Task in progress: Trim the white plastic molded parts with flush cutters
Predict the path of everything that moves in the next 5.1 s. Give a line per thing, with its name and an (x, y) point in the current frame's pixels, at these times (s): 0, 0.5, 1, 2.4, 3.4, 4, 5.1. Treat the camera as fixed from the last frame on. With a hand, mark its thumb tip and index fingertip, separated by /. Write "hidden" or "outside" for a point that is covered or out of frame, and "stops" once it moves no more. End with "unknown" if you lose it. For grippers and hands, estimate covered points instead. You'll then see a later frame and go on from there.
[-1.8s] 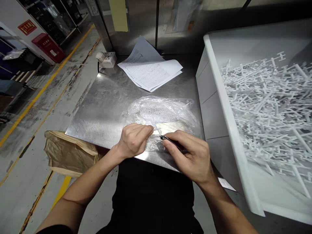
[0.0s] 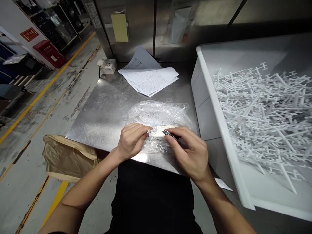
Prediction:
small metal flush cutters: (171, 135) (171, 137) (168, 140) (168, 140) (170, 140) (163, 142) (165, 140)
left hand: (149, 132)/(154, 133) (150, 136)/(154, 140) (151, 138)/(151, 144) (151, 134)/(149, 141) (150, 133)/(147, 140) (151, 138)/(152, 139) (151, 135)/(155, 138)
right hand: (168, 136)/(165, 133) (167, 137)/(165, 136) (165, 140)/(161, 139) (163, 141)/(162, 141) (165, 142)/(164, 137) (153, 145)/(155, 137) (164, 143)/(162, 138)

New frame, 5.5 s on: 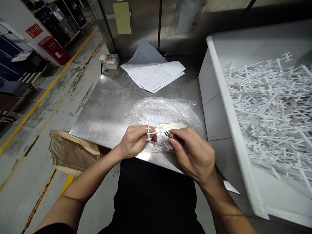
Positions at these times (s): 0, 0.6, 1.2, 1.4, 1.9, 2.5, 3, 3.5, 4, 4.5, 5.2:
small metal flush cutters: (172, 136) (166, 142) (166, 142) (166, 142) (165, 135) (174, 131) (173, 136) (171, 136) (171, 136) (169, 135) (171, 138)
white plastic molded sprue: (154, 133) (153, 132) (153, 132) (154, 133) (157, 131) (154, 131) (162, 139) (162, 142) stops
left hand: (152, 134)/(157, 139) (153, 132)/(153, 139) (152, 132)/(150, 141) (152, 134)/(150, 142) (154, 129)/(153, 134) (154, 131)/(155, 133) (159, 143)/(160, 145) (158, 144)/(160, 147) (158, 144)/(161, 146) (161, 143)/(163, 144) (157, 142)/(161, 146)
right hand: (170, 139)/(167, 134) (166, 145)/(161, 140) (165, 145)/(161, 140) (165, 145)/(161, 141) (165, 134)/(165, 141) (175, 131)/(172, 137) (171, 137)/(170, 138) (169, 137)/(168, 137) (169, 137)/(167, 138) (168, 134)/(169, 142) (170, 139)/(169, 141)

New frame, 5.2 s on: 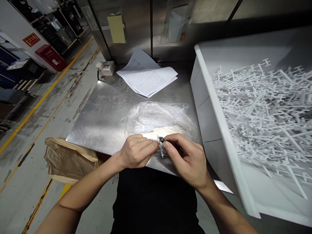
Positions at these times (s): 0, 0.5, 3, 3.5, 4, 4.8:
small metal flush cutters: (166, 142) (166, 143) (156, 140) (155, 138) (166, 137) (167, 127)
right hand: (165, 142)/(164, 144) (166, 143)/(164, 145) (150, 143)/(156, 140) (148, 140)/(154, 139) (160, 140)/(160, 135) (166, 129)/(164, 129)

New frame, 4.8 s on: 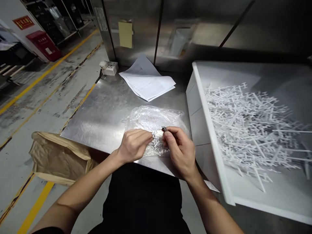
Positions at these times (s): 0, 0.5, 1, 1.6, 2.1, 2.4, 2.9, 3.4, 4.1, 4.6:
small metal flush cutters: (165, 130) (164, 135) (164, 136) (165, 134) (164, 138) (164, 138) (163, 139) (164, 142) stops
right hand: (165, 132)/(163, 132) (163, 137)/(161, 135) (163, 137)/(161, 135) (164, 135)/(162, 136) (162, 139)/(160, 140) (162, 139)/(161, 140) (162, 140)/(161, 141) (162, 141)/(162, 143) stops

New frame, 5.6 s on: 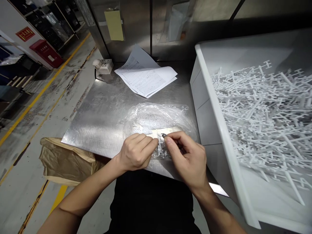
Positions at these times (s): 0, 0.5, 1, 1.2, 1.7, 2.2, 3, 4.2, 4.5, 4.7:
small metal flush cutters: (167, 137) (165, 140) (165, 141) (164, 141) (162, 144) (162, 145) (167, 136) (165, 139) stops
white plastic molded sprue: (159, 144) (151, 137) (152, 139) (154, 138) (153, 136) (153, 137) (157, 142) (158, 146) stops
left hand: (151, 143)/(158, 143) (147, 137)/(151, 142) (148, 138)/(151, 144) (150, 138)/(151, 144) (148, 136)/(148, 143) (148, 137)/(149, 144) (154, 143)/(156, 145) (155, 147)/(155, 151) stops
right hand: (167, 138)/(166, 143) (166, 142)/(163, 142) (164, 144)/(162, 144) (165, 141)/(163, 145) (162, 147)/(160, 147) (162, 146)/(160, 148) (168, 137)/(165, 139) (165, 139)/(163, 140) stops

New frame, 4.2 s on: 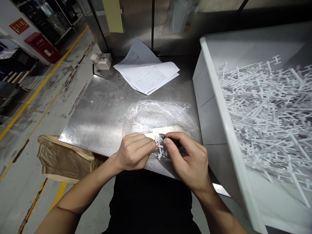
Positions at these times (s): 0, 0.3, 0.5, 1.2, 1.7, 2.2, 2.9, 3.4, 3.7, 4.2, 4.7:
small metal flush cutters: (166, 138) (166, 139) (166, 138) (164, 139) (164, 139) (165, 137) (164, 144) (164, 143) (165, 143) (163, 140) (164, 144)
white plastic molded sprue: (159, 145) (159, 146) (159, 146) (159, 145) (159, 144) (160, 144) (150, 141) (151, 140) (152, 141) (155, 137) (153, 137)
left hand: (155, 146)/(155, 151) (155, 146)/(154, 151) (153, 146)/(153, 152) (153, 144)/(155, 148) (152, 146)/(154, 151) (154, 145)/(155, 148) (150, 142)/(149, 149) (150, 141)/(148, 148) (150, 142)/(149, 149) (151, 137)/(150, 143) (150, 137)/(149, 142)
right hand: (166, 139)/(164, 140) (166, 139)/(164, 140) (164, 140)/(163, 140) (164, 140)/(163, 142) (163, 140)/(162, 142) (167, 137)/(166, 143) (165, 146)/(161, 144) (164, 145)/(160, 144) (164, 145)/(160, 144) (163, 139)/(162, 145) (164, 144)/(162, 146)

